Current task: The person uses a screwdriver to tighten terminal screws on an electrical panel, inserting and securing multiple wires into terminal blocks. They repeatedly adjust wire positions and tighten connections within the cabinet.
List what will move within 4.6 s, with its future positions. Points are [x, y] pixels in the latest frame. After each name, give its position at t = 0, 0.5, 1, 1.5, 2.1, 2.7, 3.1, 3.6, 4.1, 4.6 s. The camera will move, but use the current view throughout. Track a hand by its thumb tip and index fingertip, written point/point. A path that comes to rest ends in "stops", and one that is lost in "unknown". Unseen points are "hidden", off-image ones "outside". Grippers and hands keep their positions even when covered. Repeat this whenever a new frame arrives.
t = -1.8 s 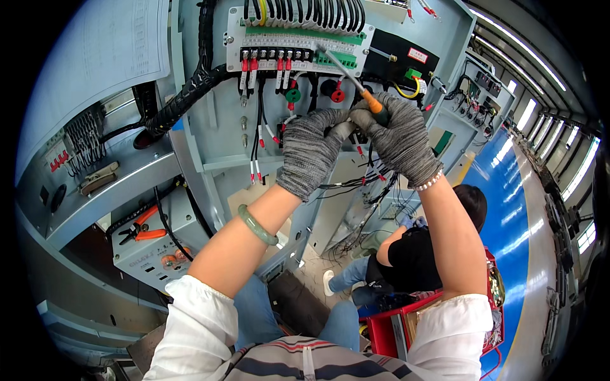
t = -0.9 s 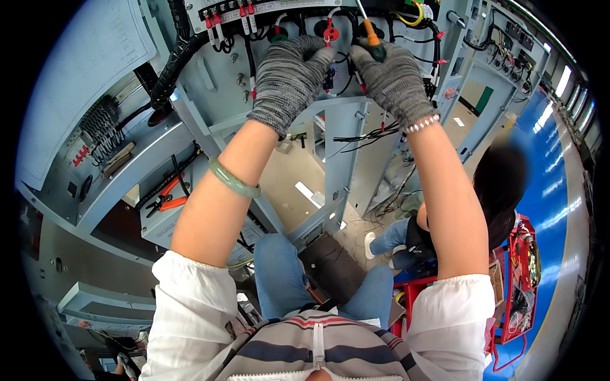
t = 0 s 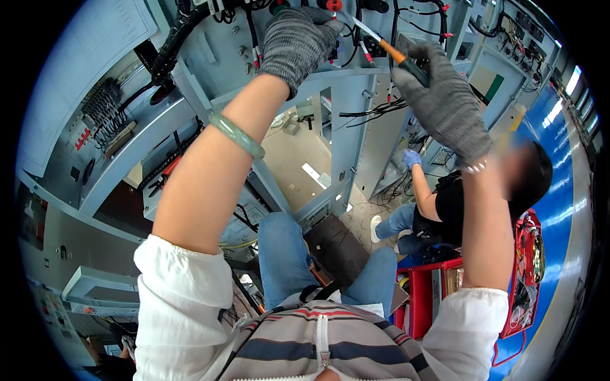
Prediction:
green and orange screwdriver: [400, 59] [397, 43] [376, 36] [372, 26] [386, 20] [384, 19] [390, 14] [393, 10] hidden hidden
left hand: [340, 25]/[326, 26] [342, 34]/[325, 27] [334, 22]/outside [318, 23]/[329, 0] [323, 19]/outside [317, 24]/outside [333, 27]/[327, 31] [327, 21]/[325, 29] [329, 19]/[324, 27] [336, 23]/[325, 27]
right hand: [398, 70]/[409, 55] [413, 70]/[417, 45] [397, 55]/[398, 22] [382, 44]/[405, 28] [407, 47]/[406, 20] [397, 53]/[397, 16] [407, 43]/[411, 9] [425, 19]/outside [402, 15]/[409, 4] [338, 37]/[346, 31]

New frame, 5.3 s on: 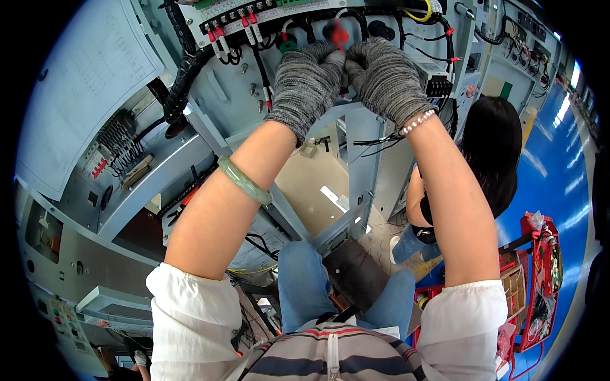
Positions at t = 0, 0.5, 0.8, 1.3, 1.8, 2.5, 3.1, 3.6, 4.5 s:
green and orange screwdriver: hidden hidden hidden hidden hidden hidden hidden [439, 169] [410, 36]
left hand: [345, 56]/[336, 56] [345, 51]/[331, 54] [343, 57]/[333, 55] [343, 53]/[335, 55] [345, 51]/[342, 53] [340, 44]/[333, 49] [340, 45]/[328, 48] [342, 49]/[335, 49] [345, 46]/[341, 52]
right hand: [344, 64]/[349, 58] [344, 63]/[353, 60] [344, 62]/[352, 59] [343, 62]/[351, 58] [345, 65]/[351, 60] [375, 80]/[377, 61] [377, 84]/[378, 64] [452, 81]/[449, 27] [471, 18]/[490, 1]

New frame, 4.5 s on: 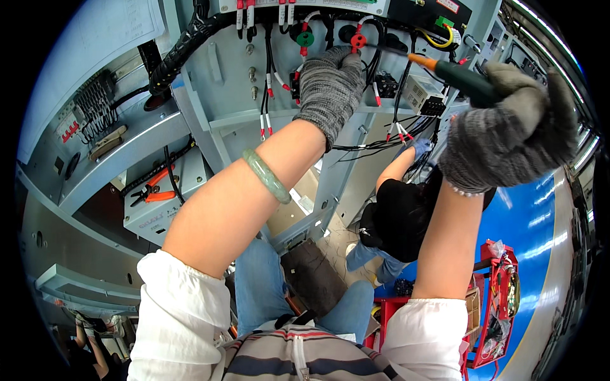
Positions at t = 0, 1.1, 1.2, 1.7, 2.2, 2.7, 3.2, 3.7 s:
green and orange screwdriver: [437, 66] [411, 76] [412, 75] [441, 70] hidden hidden hidden hidden
black wire with white sleeve and red tip: [376, 93] [376, 93] [376, 93] [376, 93] [376, 93] [376, 93] [373, 78] [359, 60]
left hand: [359, 54]/[351, 59] [356, 53]/[350, 51] [355, 53]/[350, 52] [346, 50]/[343, 52] [349, 50]/[345, 55] [351, 52]/[343, 49] [355, 53]/[343, 53] [343, 61]/[344, 55]
right hand: [502, 70]/[522, 60] [435, 105]/[448, 81] [443, 100]/[454, 73] [494, 101]/[520, 76] [378, 88]/[374, 69] [381, 88]/[384, 75] [367, 86]/[366, 72] [360, 69]/[359, 61]

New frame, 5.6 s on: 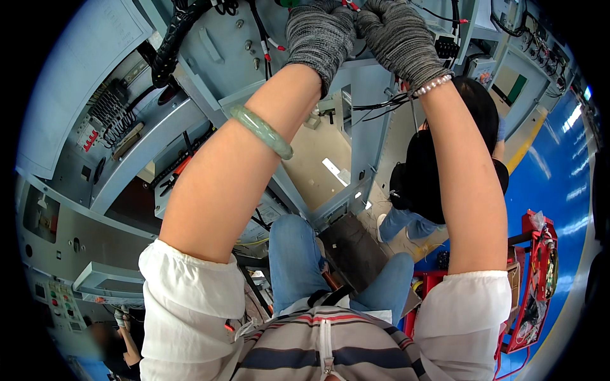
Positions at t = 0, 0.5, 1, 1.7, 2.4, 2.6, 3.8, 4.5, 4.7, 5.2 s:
green and orange screwdriver: hidden [410, 84] [402, 84] [398, 87] [384, 85] [390, 80] [373, 82] [362, 85] [363, 84] [375, 77]
black wire with white sleeve and red tip: [354, 7] [354, 10] [352, 11] [348, 8] [347, 8] [345, 7] [339, 8] [340, 7] [339, 7] hidden
left hand: [343, 11]/[337, 14] [347, 10]/[339, 13] [341, 10]/[343, 17] [340, 10]/[337, 16] [339, 9]/[343, 20] [335, 7]/[339, 16] [342, 39]/[334, 12] [341, 41]/[337, 11] [336, 41]/[335, 11] [344, 36]/[336, 8]
right hand: [363, 16]/[369, 20] [362, 17]/[367, 13] [351, 17]/[360, 15] [353, 14]/[360, 13] [349, 13]/[356, 17] [345, 13]/[352, 16] [340, 10]/[347, 16] [344, 8]/[348, 17] [341, 7]/[349, 14] [340, 9]/[351, 11]

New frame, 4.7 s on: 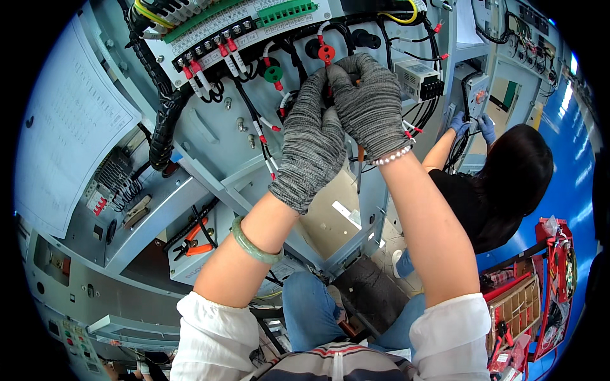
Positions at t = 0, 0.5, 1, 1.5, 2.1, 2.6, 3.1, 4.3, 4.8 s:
green and orange screwdriver: [361, 150] [372, 141] hidden hidden [410, 125] [384, 140] [358, 155] [350, 152] [357, 142]
left hand: [329, 107]/[324, 72] [337, 100]/[324, 68] [344, 101]/[329, 71] [348, 101]/[333, 74] [328, 105]/[322, 70] [326, 101]/[322, 72] [321, 82]/[327, 72] [332, 89]/[322, 76] [323, 85]/[318, 74]
right hand: [329, 68]/[339, 73] [329, 70]/[341, 69] [338, 66]/[357, 62] [343, 68]/[355, 63] [333, 77]/[343, 64] [330, 70]/[341, 67] [325, 69]/[339, 70] [329, 72]/[331, 78] [321, 67]/[329, 70]

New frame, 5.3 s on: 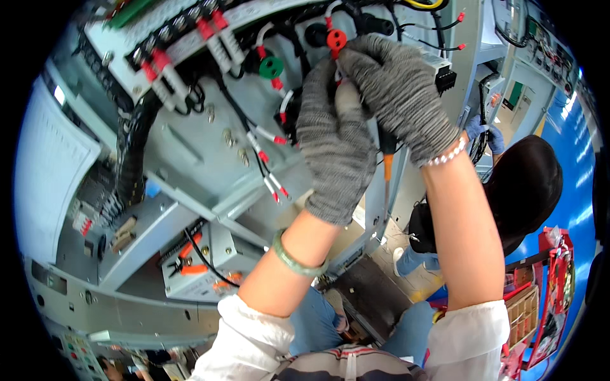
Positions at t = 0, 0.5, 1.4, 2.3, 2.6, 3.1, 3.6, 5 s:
green and orange screwdriver: [389, 154] [420, 145] [516, 275] [438, 81] [426, 90] [430, 70] [431, 60] [418, 64]
left hand: [348, 82]/[333, 64] [349, 70]/[325, 64] [336, 78]/[323, 76] [331, 68]/[320, 51] [326, 66]/[314, 47] [313, 76]/[305, 53] [312, 82]/[301, 60] [314, 74]/[306, 56]
right hand: [341, 56]/[345, 57] [356, 86]/[343, 62] [508, 287]/[501, 280] [471, 130]/[475, 98] [459, 166]/[459, 128] [459, 133]/[479, 92] [463, 113]/[467, 83] [466, 121]/[473, 76]

